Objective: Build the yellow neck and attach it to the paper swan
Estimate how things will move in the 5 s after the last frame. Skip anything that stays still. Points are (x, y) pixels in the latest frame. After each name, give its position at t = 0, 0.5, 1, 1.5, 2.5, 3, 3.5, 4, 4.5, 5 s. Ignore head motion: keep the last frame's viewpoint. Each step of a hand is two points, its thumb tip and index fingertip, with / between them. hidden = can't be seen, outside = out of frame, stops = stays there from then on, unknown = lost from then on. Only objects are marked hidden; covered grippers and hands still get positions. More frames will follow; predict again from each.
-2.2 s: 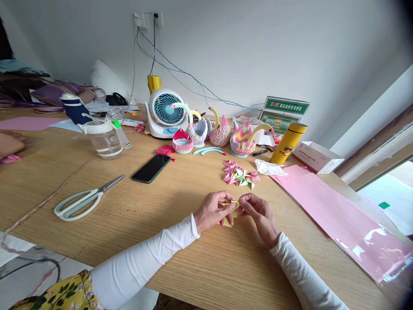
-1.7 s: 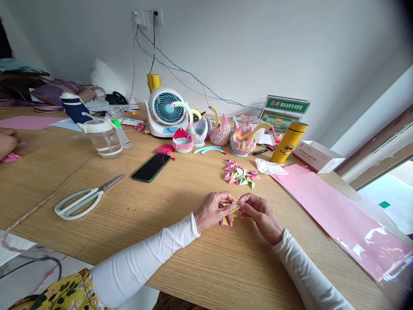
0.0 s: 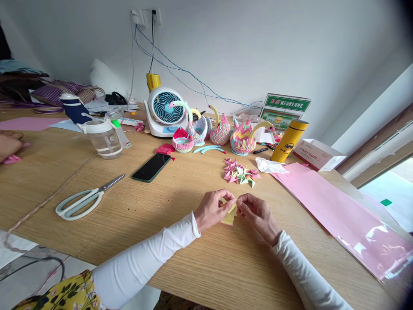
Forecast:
right hand: (237, 201)/(237, 206) (238, 200)/(238, 205) (237, 201)/(238, 207) (238, 200)/(238, 207) (237, 202)/(237, 208) (237, 201)/(237, 207) (239, 198)/(238, 200) (238, 197)/(238, 200) (238, 200)/(239, 201) (239, 199)/(241, 196)

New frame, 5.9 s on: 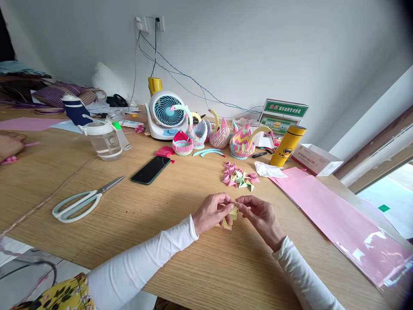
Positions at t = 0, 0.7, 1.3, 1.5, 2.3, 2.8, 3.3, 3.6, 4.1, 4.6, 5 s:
left hand: (241, 205)/(235, 208) (241, 208)/(235, 206) (240, 206)/(235, 205) (239, 206)/(233, 205) (238, 201)/(233, 201) (241, 207)/(232, 206) (238, 211)/(232, 205) (236, 212)/(233, 205) (230, 210)/(232, 206) stops
right hand: (238, 203)/(236, 203) (239, 203)/(239, 210) (237, 203)/(236, 205) (234, 206)/(235, 205) (236, 203)/(237, 210) (234, 205)/(234, 211) (235, 206)/(235, 212) (235, 206)/(234, 211) (234, 207)/(232, 212) (235, 204)/(232, 209) (234, 206)/(231, 208)

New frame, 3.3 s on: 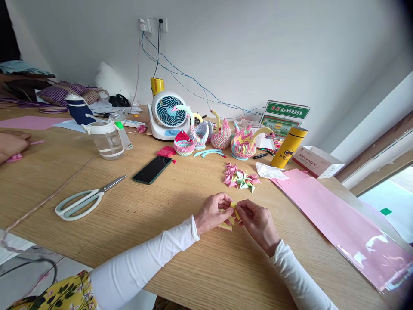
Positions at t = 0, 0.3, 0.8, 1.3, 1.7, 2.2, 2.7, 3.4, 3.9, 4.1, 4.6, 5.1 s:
small folded yellow paper piece: (235, 210) (235, 210) (232, 211) (234, 210) (232, 209) (233, 208) (234, 203) (235, 198) stops
left hand: (239, 211)/(233, 206) (237, 213)/(234, 206) (231, 211)/(233, 207) (235, 209)/(240, 207) (234, 210)/(241, 210) (239, 207)/(246, 206) (240, 207)/(246, 210) (233, 195)/(236, 195) (241, 203)/(240, 200) (242, 200)/(238, 201) (238, 200)/(234, 199) (239, 204)/(236, 201)
right hand: (236, 207)/(236, 212) (237, 207)/(235, 211) (235, 208)/(233, 213) (236, 205)/(233, 210) (235, 207)/(232, 208) (236, 207)/(234, 210) (237, 207)/(233, 210) (236, 205)/(237, 205) (240, 202)/(238, 205) (241, 201)/(239, 205) (239, 200)/(238, 204) (235, 202)/(237, 202)

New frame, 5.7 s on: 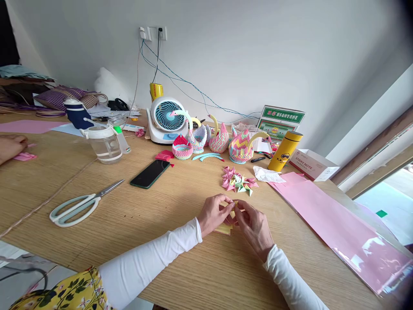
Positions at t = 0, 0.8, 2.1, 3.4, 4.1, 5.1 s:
right hand: (234, 207)/(230, 207) (241, 205)/(234, 198) (243, 205)/(235, 198) (240, 208)/(233, 201) (241, 208)/(234, 202) (239, 207)/(237, 206)

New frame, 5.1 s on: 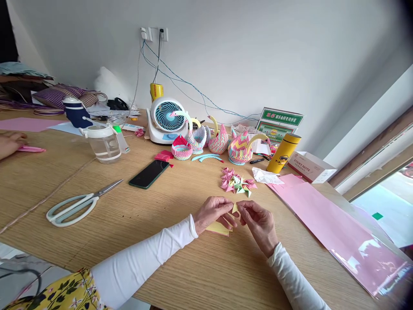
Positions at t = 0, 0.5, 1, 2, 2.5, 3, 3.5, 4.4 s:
left hand: (240, 207)/(236, 212) (238, 210)/(235, 208) (234, 210)/(234, 208) (238, 204)/(235, 209) (242, 216)/(237, 217) (244, 220)/(239, 217) (242, 219)/(238, 217) (231, 207)/(233, 205)
right hand: (238, 208)/(236, 207) (238, 209)/(236, 208) (238, 210)/(237, 213) (242, 206)/(239, 208) (244, 213)/(238, 213) (247, 220)/(236, 216) (249, 221)/(239, 220) (247, 221)/(237, 213)

